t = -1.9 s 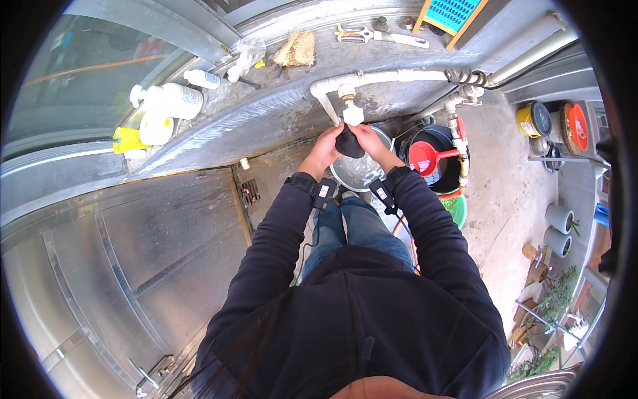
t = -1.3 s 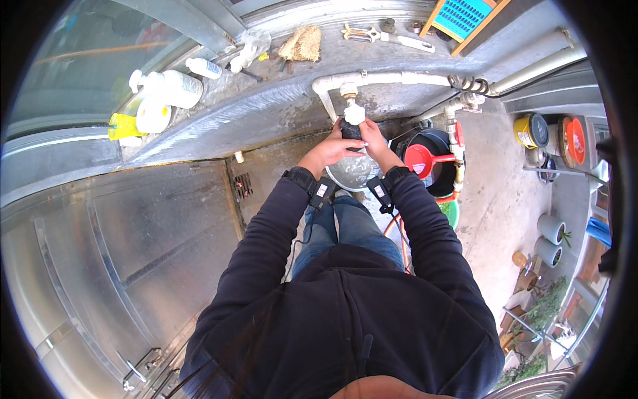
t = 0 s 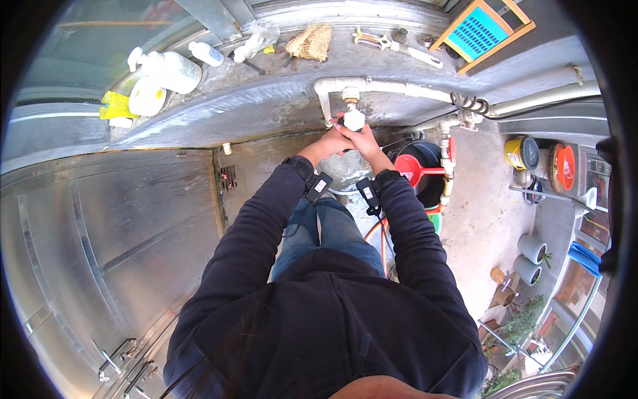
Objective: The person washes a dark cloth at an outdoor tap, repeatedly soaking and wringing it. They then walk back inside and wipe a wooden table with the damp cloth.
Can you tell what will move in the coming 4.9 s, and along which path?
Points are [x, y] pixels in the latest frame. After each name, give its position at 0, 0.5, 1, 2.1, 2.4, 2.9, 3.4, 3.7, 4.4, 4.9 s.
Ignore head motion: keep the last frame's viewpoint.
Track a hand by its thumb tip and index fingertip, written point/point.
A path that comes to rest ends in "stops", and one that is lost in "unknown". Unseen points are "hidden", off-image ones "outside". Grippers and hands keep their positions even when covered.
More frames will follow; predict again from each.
dark cloth: [341, 123] [345, 129] [341, 134] [350, 138] [351, 140] [346, 152] [353, 137] [347, 137] stops
left hand: [359, 146]/[357, 133] [353, 145]/[355, 133] [337, 124]/[337, 124] [345, 135]/[349, 125] [333, 119]/[346, 124] [355, 152]/[357, 139] [356, 138]/[359, 126] [337, 119]/[351, 120] [347, 126]/[346, 138] [336, 126]/[340, 128]
right hand: [339, 128]/[339, 117] [347, 120]/[343, 117] [354, 126]/[351, 122] [360, 121]/[358, 115] [369, 119]/[358, 114] [340, 133]/[338, 125] [361, 119]/[353, 111] [352, 129]/[351, 120] [352, 120]/[349, 119] [355, 123]/[353, 119]

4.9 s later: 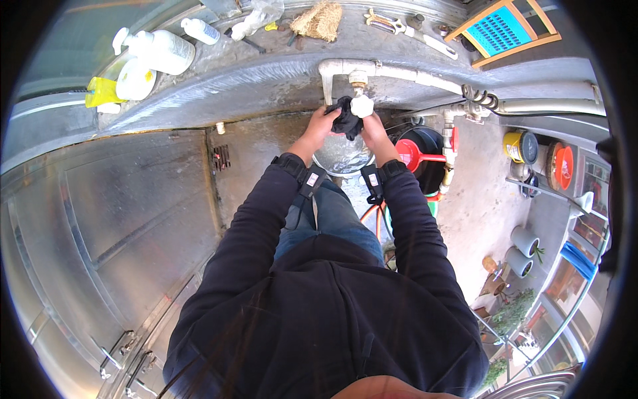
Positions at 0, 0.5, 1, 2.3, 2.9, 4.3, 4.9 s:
dark cloth: [346, 119] [331, 120] [337, 126] [334, 122] [339, 125] [347, 127] [338, 127]
left hand: [338, 109]/[342, 111] [324, 99]/[328, 102] [339, 105]/[336, 104] [330, 109]/[333, 109] [337, 115]/[331, 99] [342, 115]/[339, 110] [324, 108]/[325, 104]
right hand: [357, 107]/[355, 102] [343, 118]/[347, 111] [357, 118]/[357, 105] [338, 131]/[331, 121] [359, 105]/[344, 106] [367, 112]/[366, 123] [362, 112]/[346, 113]

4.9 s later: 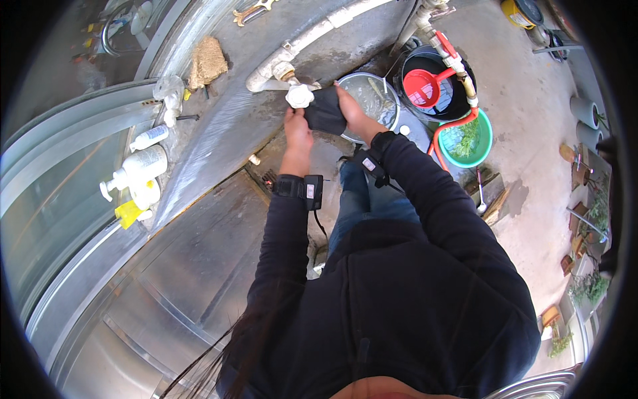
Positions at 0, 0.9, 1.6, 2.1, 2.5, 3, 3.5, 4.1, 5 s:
dark cloth: [326, 111] [328, 119] [321, 113] [334, 110] [322, 101] [312, 107] [317, 92] [323, 101] [318, 104]
left hand: [301, 104]/[301, 99] [312, 88]/[325, 88] [311, 84]/[320, 85] [315, 98]/[311, 93] [302, 100]/[301, 91] [295, 91]/[311, 89] [302, 85]/[309, 86] [300, 91]/[300, 86] [293, 112]/[299, 112]
right hand: [336, 82]/[325, 92] [315, 94]/[319, 96] [317, 97]/[322, 102] [335, 73]/[334, 88] [336, 85]/[333, 86] [303, 106]/[311, 103] [317, 92]/[320, 96] [327, 77]/[334, 83] [314, 90]/[314, 83]

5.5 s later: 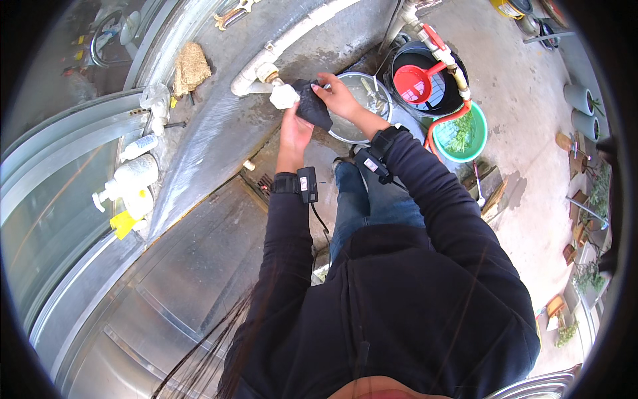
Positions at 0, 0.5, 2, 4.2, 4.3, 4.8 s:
dark cloth: [313, 106] [310, 100] [308, 102] [323, 101] [330, 96] [328, 92]
left hand: [294, 98]/[301, 91] [323, 106]/[309, 89] [315, 114]/[311, 114] [302, 80]/[316, 79] [302, 76]/[316, 76] [308, 83]/[317, 82]
right hand: [312, 86]/[317, 76] [305, 89]/[298, 88] [318, 104]/[318, 97] [314, 89]/[320, 89] [306, 77]/[309, 81] [312, 69]/[321, 71]

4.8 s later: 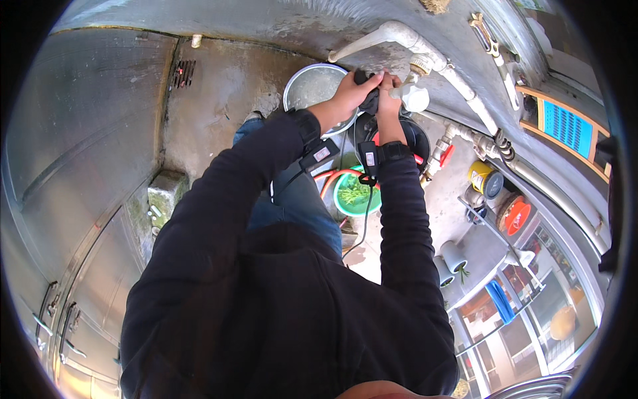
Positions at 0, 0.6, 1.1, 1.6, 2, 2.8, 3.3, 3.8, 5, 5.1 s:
dark cloth: [368, 94] [356, 79] [361, 92] [355, 98] [344, 87] [355, 97] [364, 98] [374, 80] [323, 86] [332, 84]
left hand: [377, 77]/[374, 81] [344, 63]/[363, 74] [351, 65]/[367, 78] [362, 78]/[362, 79] [345, 74]/[357, 84] [364, 68]/[371, 78] [373, 81]/[370, 83] [374, 68]/[381, 67] [322, 115]/[347, 70] [329, 115]/[352, 70]
right hand: [382, 69]/[381, 77] [355, 94]/[362, 82] [385, 90]/[397, 84] [371, 75]/[375, 69] [339, 96]/[350, 95] [367, 84]/[369, 80] [376, 84]/[376, 74] [410, 120]/[417, 86] [316, 83]/[341, 45] [330, 79]/[350, 53]

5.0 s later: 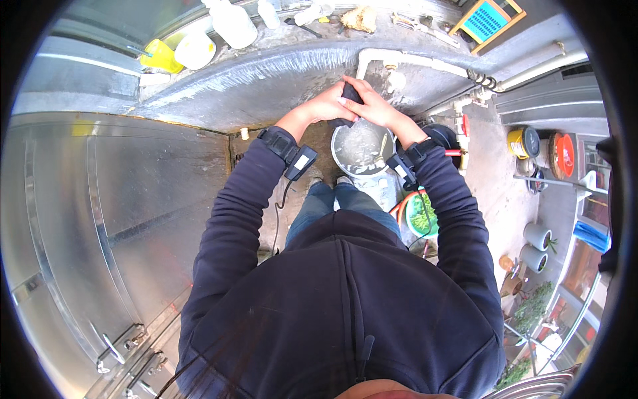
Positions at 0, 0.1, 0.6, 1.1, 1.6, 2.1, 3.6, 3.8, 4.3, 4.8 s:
dark cloth: [348, 103] [352, 101] [366, 113] [383, 106] [379, 114] [383, 123] [378, 119] [375, 121] [377, 124] [369, 132]
left hand: [356, 119]/[356, 90] [360, 118]/[358, 89] [359, 95]/[372, 106] [375, 100]/[380, 106] [376, 94]/[378, 100] [387, 137]/[390, 126] [371, 120]/[372, 113] [368, 123]/[370, 115] [387, 124]/[382, 126] [366, 109]/[377, 128]
right hand: [342, 100]/[345, 77] [349, 97]/[352, 80] [372, 101]/[378, 101] [380, 100]/[379, 106] [385, 94]/[381, 99] [392, 112]/[381, 107] [371, 125]/[376, 115] [371, 126]/[374, 116] [371, 144]/[379, 111] [369, 110]/[361, 118]

